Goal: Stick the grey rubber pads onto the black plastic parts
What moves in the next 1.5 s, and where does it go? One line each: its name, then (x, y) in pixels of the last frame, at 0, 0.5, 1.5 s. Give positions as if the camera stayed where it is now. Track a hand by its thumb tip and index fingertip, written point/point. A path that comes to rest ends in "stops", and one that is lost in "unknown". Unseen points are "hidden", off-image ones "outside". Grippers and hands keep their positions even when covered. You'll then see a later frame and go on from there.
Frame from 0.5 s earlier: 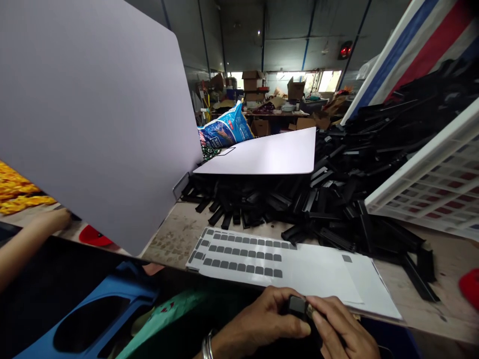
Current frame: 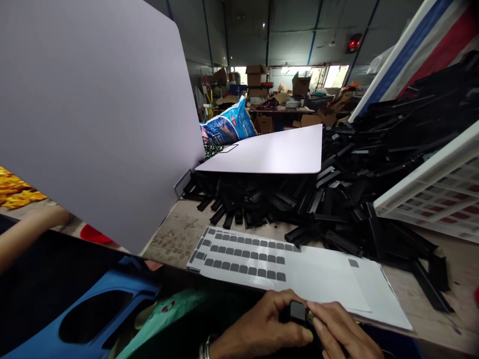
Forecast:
left hand: (314, 342)/(313, 328) (236, 322)/(234, 341) (303, 294)/(300, 276)

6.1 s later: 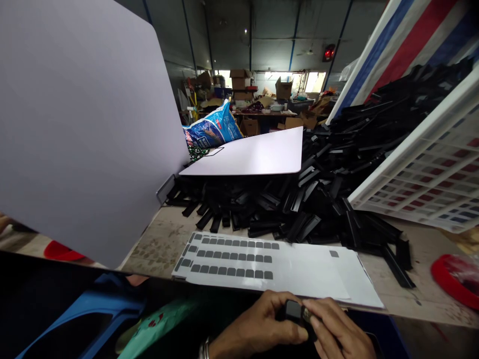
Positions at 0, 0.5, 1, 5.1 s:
black plastic part: (293, 313) (295, 317) (233, 270) hidden
left hand: (309, 341)/(310, 330) (307, 349)/(296, 337) (275, 284)/(274, 303) (305, 337)/(300, 324)

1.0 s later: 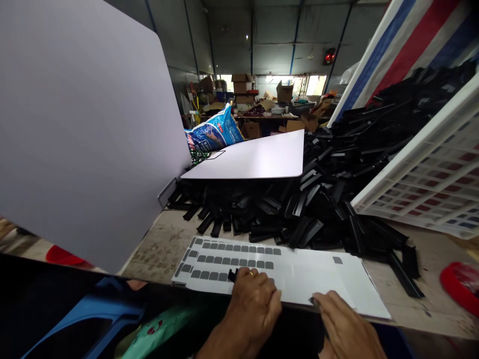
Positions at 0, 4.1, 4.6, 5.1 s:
black plastic part: hidden (289, 320) (290, 327) (227, 287)
left hand: (277, 292)/(276, 312) (308, 351)/(303, 336) outside/(305, 343) (271, 299)/(270, 318)

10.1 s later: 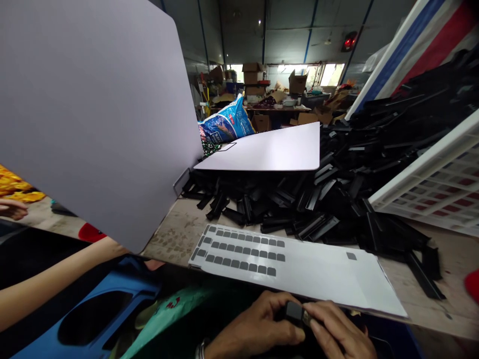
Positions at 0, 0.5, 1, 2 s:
black plastic part: (294, 314) (294, 317) (232, 271) (245, 262)
left hand: (302, 341)/(301, 328) (305, 345)/(304, 333) (276, 291)/(279, 302) (281, 283)/(281, 278)

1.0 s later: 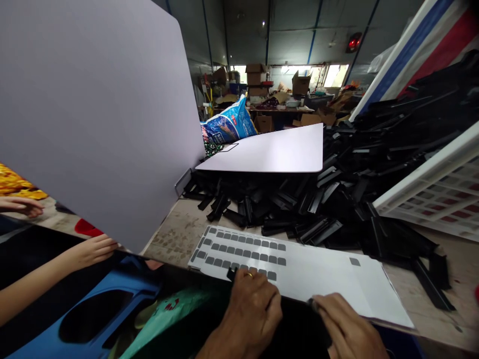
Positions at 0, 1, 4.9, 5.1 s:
black plastic part: (232, 274) (246, 264) hidden hidden
left hand: (277, 296)/(280, 308) (282, 288)/(282, 282) (302, 324)/(304, 338) (274, 289)/(277, 303)
right hand: (323, 304)/(309, 301) (291, 261)/(289, 267) unknown

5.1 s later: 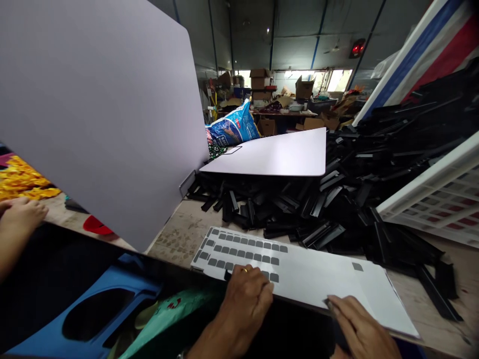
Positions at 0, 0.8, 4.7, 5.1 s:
black plastic part: (228, 276) (249, 255) hidden hidden
black plastic part: hidden hidden (299, 316) (233, 277)
left hand: (276, 290)/(279, 305) (282, 276)/(285, 276) (309, 343)/(310, 328) (276, 287)/(275, 305)
right hand: (336, 317)/(318, 303) (290, 248)/(289, 253) unknown

